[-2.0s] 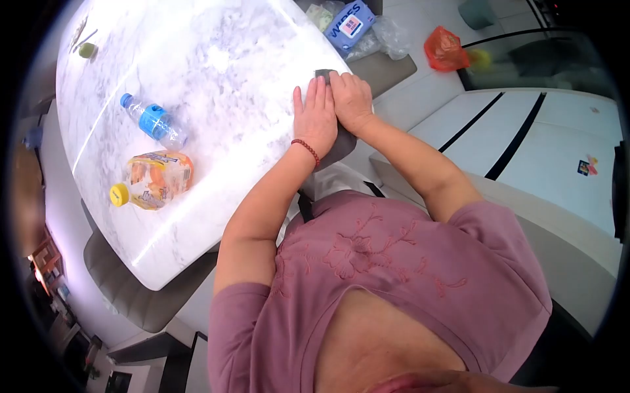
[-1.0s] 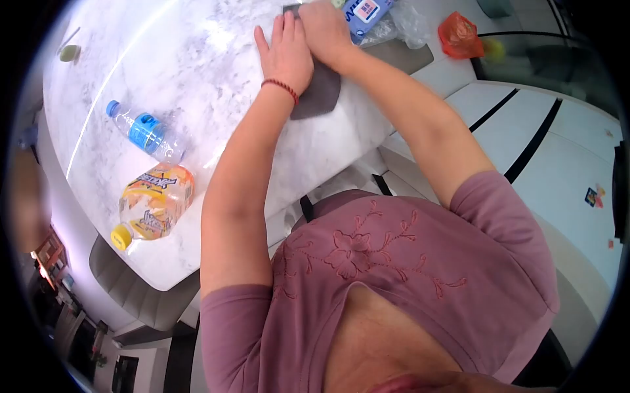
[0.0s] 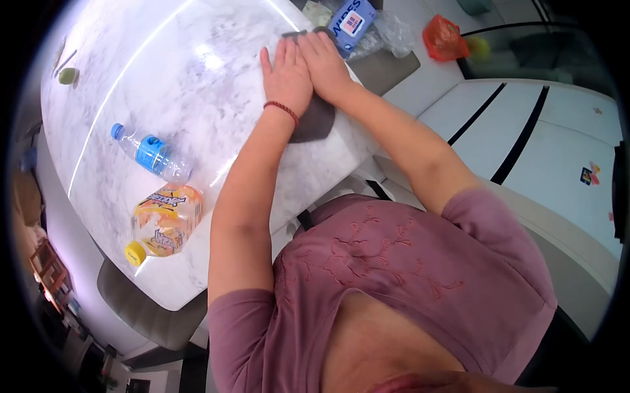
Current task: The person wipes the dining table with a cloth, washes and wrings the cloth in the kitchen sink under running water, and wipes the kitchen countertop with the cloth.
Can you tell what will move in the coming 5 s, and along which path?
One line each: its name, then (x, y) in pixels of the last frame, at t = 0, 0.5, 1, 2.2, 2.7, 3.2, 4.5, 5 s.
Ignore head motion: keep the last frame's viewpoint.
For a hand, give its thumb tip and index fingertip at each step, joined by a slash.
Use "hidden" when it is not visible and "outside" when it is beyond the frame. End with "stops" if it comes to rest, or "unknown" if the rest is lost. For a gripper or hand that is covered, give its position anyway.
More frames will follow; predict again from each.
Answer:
dark gray cloth: (313, 93) (319, 136) (305, 86) (251, 41) (293, 181) (268, 120) (234, 97) (274, 186)
left hand: (301, 66)/(297, 43) (306, 116)/(304, 93) (291, 60)/(288, 39) (229, 24)/(220, 13) (281, 180)/(258, 164) (262, 124)/(239, 106) (233, 104)/(210, 93) (288, 213)/(268, 199)
right hand: (303, 56)/(301, 42) (309, 103)/(308, 91) (294, 48)/(294, 42) (232, 17)/(228, 3) (284, 178)/(267, 159) (250, 105)/(240, 81) (218, 87)/(200, 71) (288, 196)/(271, 175)

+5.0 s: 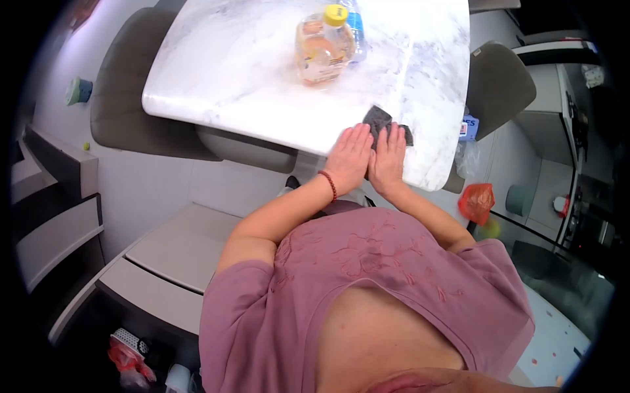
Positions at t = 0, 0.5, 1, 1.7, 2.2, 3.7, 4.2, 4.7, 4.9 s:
dark gray cloth: (380, 135) (263, 99) (221, 80) (175, 49) (215, 80) (145, 92) (121, 91) (120, 72) (106, 89)
left hand: (366, 157)/(368, 135) (257, 118)/(249, 96) (214, 92)/(201, 77) (170, 56)/(166, 44) (211, 101)/(200, 82) (140, 109)/(139, 91) (117, 108)/(117, 89) (115, 93)/(116, 87) (116, 108)/(121, 100)
right hand: (371, 152)/(383, 129) (261, 117)/(261, 89) (217, 93)/(213, 67) (172, 53)/(175, 31) (211, 102)/(212, 77) (146, 109)/(143, 85) (120, 103)/(118, 81) (124, 85)/(122, 75) (92, 86)/(99, 83)

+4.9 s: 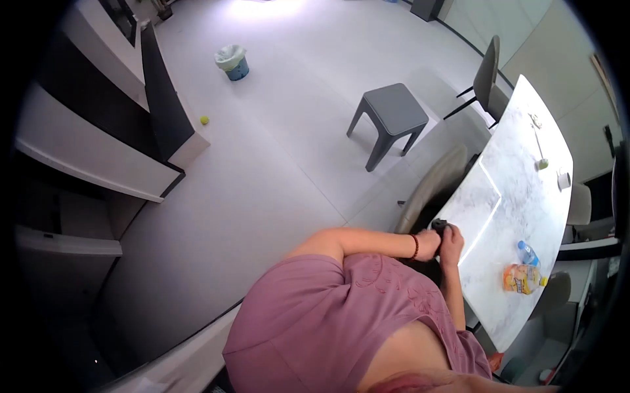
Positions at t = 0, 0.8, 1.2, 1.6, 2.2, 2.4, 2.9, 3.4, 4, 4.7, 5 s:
dark gray cloth: (439, 230) (421, 179) (361, 101) (361, 58) (350, 17) (359, 7) (404, 7) (429, 1) (466, 10) (497, 32) (514, 42)
left hand: (431, 250)/(432, 243) (411, 169)/(414, 154) (352, 93)/(359, 86) (359, 44)/(366, 42) (341, 10)/(344, 13) (356, 2)/(358, 7) (401, 3)/(403, 2) outside (460, 5)/(462, 8) (495, 29)/(496, 32) (515, 41)/(513, 44)
right hand: (447, 226)/(444, 223) (449, 162)/(442, 151) (379, 96)/(376, 90) (369, 55)/(359, 58) (355, 11)/(352, 13) (365, 4)/(362, 5) (413, 9)/(411, 10) (438, 3)/(436, 3) (474, 10)/(474, 12) (501, 31)/(500, 34) (518, 44)/(518, 47)

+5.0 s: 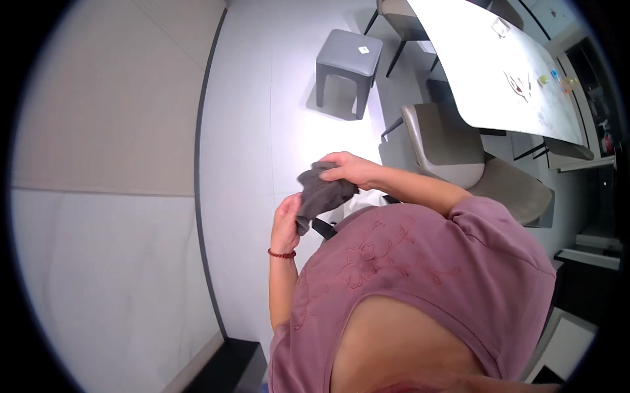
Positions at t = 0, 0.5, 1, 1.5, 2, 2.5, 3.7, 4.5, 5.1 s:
dark gray cloth: (322, 194) (261, 65) (240, 20) outside outside outside outside outside outside
left hand: (295, 196)/(304, 193) (248, 63)/(251, 65) (229, 15)/(232, 17) outside outside outside outside outside outside
right hand: (322, 176)/(314, 170) (267, 54)/(265, 55) (246, 14)/(246, 16) outside outside outside outside outside outside

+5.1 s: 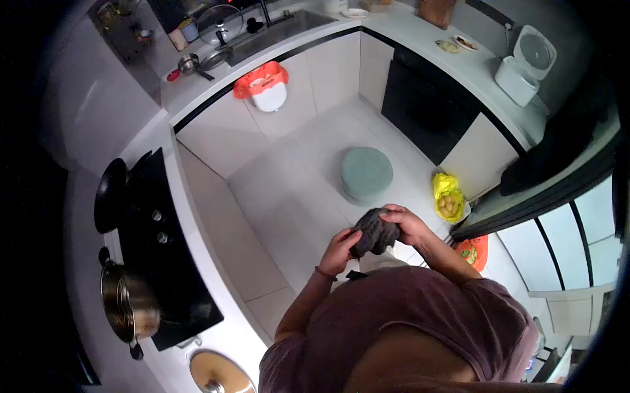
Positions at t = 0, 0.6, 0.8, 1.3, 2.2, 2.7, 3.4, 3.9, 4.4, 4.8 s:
dark gray cloth: (375, 232) (308, 101) (296, 84) (287, 49) (301, 19) (293, 14) (284, 22) (281, 16) (300, 21) (297, 25)
left hand: (358, 231)/(365, 232) (295, 100)/(300, 105) (282, 82)/(293, 85) (281, 48)/(282, 45) (296, 17)/(295, 20) (287, 10)/(286, 11) (285, 23)/(284, 23) (288, 14)/(286, 16) (296, 15)/(295, 16) (293, 25)/(288, 27)
right hand: (382, 214)/(378, 210) (317, 89)/(312, 91) (303, 74)/(299, 76) (294, 40)/(292, 43) (303, 16)/(299, 18) (296, 12)/(295, 13) (285, 22)/(285, 21) (282, 13)/(284, 14) (302, 20)/(300, 22) (295, 17)/(291, 21)

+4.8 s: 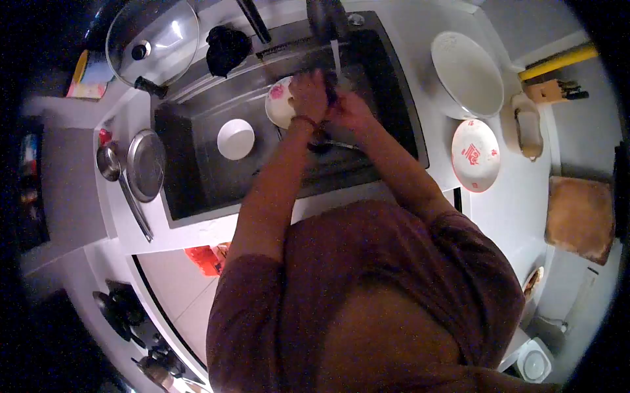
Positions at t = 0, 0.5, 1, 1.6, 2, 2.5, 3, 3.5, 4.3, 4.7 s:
dark gray cloth: (330, 96) (336, 88) (337, 88) (338, 87) (341, 96) (324, 89) (332, 99) (332, 102) (343, 98) (349, 96)
left hand: (322, 79)/(311, 75) (330, 82)/(323, 68) (346, 81)/(341, 74) (336, 80)/(334, 74) (333, 80)/(330, 86) (311, 83)/(319, 80) (320, 81)/(316, 84) (332, 94)/(329, 88) (357, 94)/(353, 94) (341, 89)/(335, 85)
right hand: (327, 87)/(315, 84) (337, 85)/(329, 83) (344, 73)/(333, 73) (337, 63)/(323, 70) (330, 84)/(322, 86) (327, 59)/(316, 66) (333, 80)/(318, 86) (335, 68)/(327, 74) (337, 93)/(326, 95) (347, 82)/(338, 87)

